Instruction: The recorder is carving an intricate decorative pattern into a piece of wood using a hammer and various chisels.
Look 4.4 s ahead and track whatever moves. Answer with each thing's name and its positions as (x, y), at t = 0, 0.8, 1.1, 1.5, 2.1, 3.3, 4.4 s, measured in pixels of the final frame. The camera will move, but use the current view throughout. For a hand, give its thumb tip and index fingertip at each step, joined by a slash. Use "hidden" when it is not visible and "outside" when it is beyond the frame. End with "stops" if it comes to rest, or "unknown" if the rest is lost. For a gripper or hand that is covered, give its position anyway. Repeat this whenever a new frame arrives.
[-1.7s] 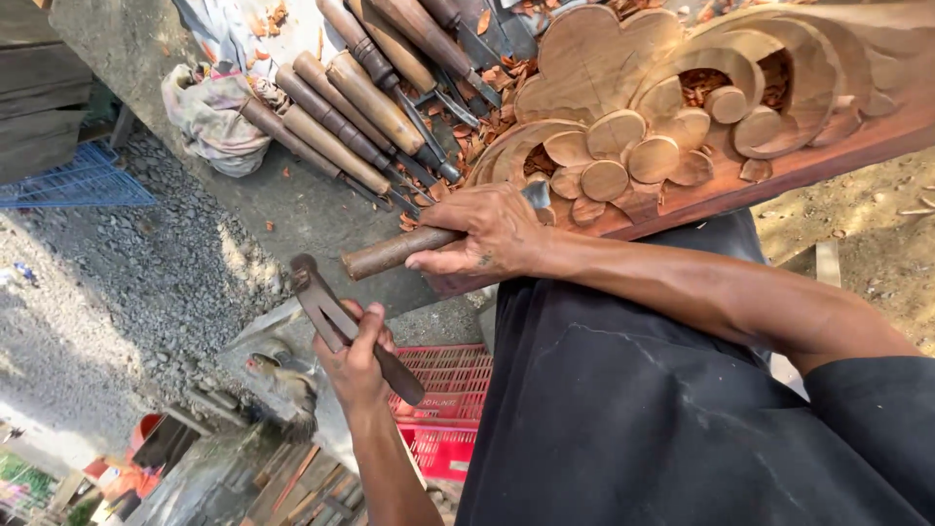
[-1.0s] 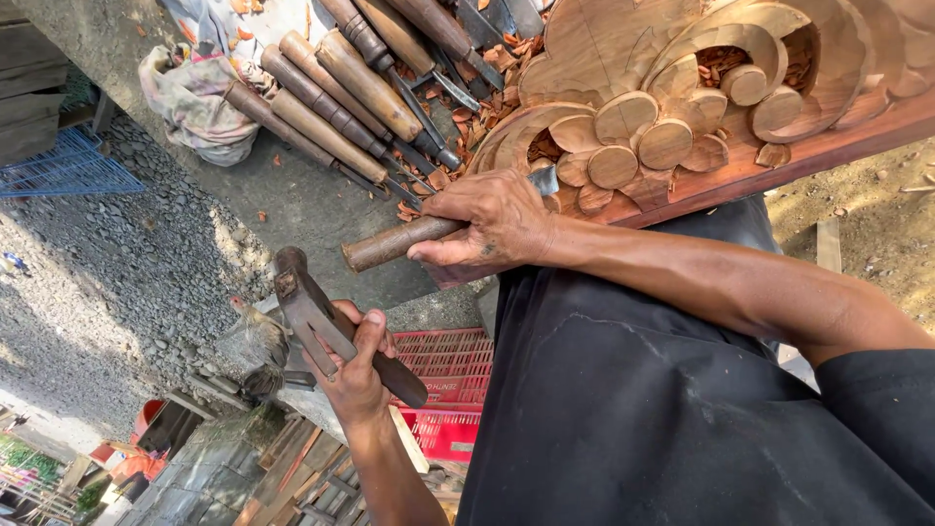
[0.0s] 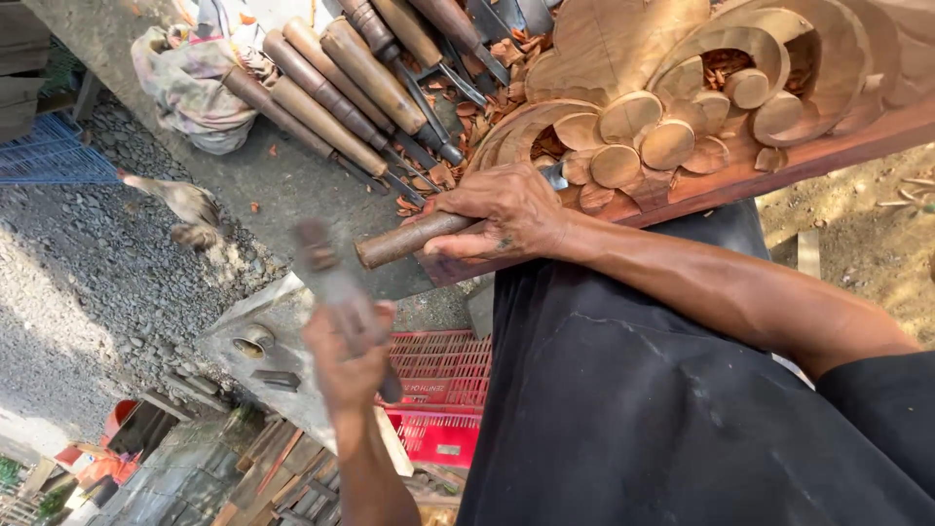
claw hammer with dark handle: (351, 310) (313, 329) (370, 312) (236, 360) (352, 302) (324, 262) (369, 234)
wide chisel with brown wooden handle: (457, 221) (468, 218) (466, 216) (466, 211) (473, 209) (523, 290) (507, 256)
left hand: (370, 311)/(352, 308) (354, 327)/(332, 322) (396, 315)/(377, 302) (325, 328)/(293, 322) (382, 309)/(375, 297) (348, 256)/(329, 268) (477, 303)/(478, 277)
right hand: (438, 245)/(435, 208) (450, 247)/(452, 206) (450, 245)/(453, 206) (450, 240)/(453, 204) (452, 234)/(454, 197) (493, 337)/(506, 291) (493, 304)/(512, 248)

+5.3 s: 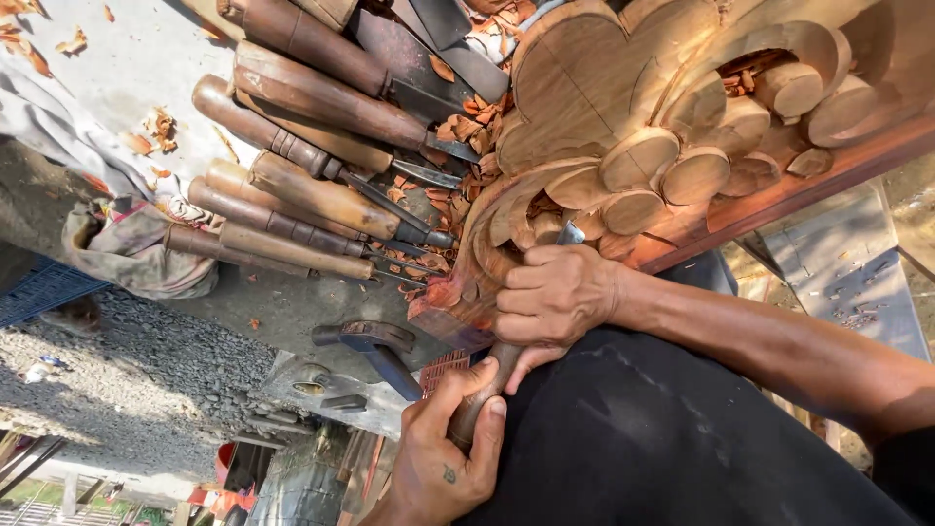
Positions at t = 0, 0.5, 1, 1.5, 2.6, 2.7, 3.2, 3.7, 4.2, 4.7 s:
wide chisel with brown wooden handle: (514, 336) (492, 317) (522, 338) (519, 322) (502, 301) (502, 302) (529, 270) (490, 332) (506, 344) (510, 349)
left hand: (496, 402)/(491, 367) (460, 372)/(471, 331) (501, 397)/(499, 353) (492, 394)/(491, 354) (473, 358)/(490, 306) (469, 354)/(487, 301) (499, 337)/(522, 304) (467, 403)/(479, 351) (485, 406)/(486, 365) (484, 407)/(485, 365)
right hand: (514, 391)/(528, 323) (484, 359)/(500, 293) (516, 392)/(530, 322) (502, 389)/(528, 317) (487, 337)/(492, 273) (485, 332)/(494, 273) (495, 310)/(530, 245) (480, 396)/(468, 320) (505, 395)/(509, 333) (507, 400)/(516, 333)

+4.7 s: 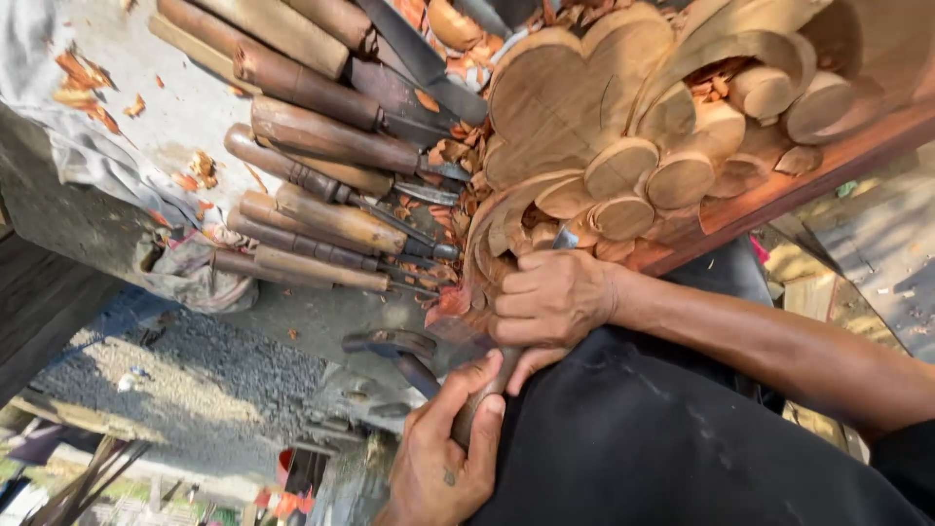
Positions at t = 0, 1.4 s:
wide chisel with brown wooden handle: (516, 339) (478, 338)
left hand: (492, 397)/(492, 356) (443, 385)/(455, 348)
right hand: (516, 389)/(521, 324) (461, 403)/(479, 334)

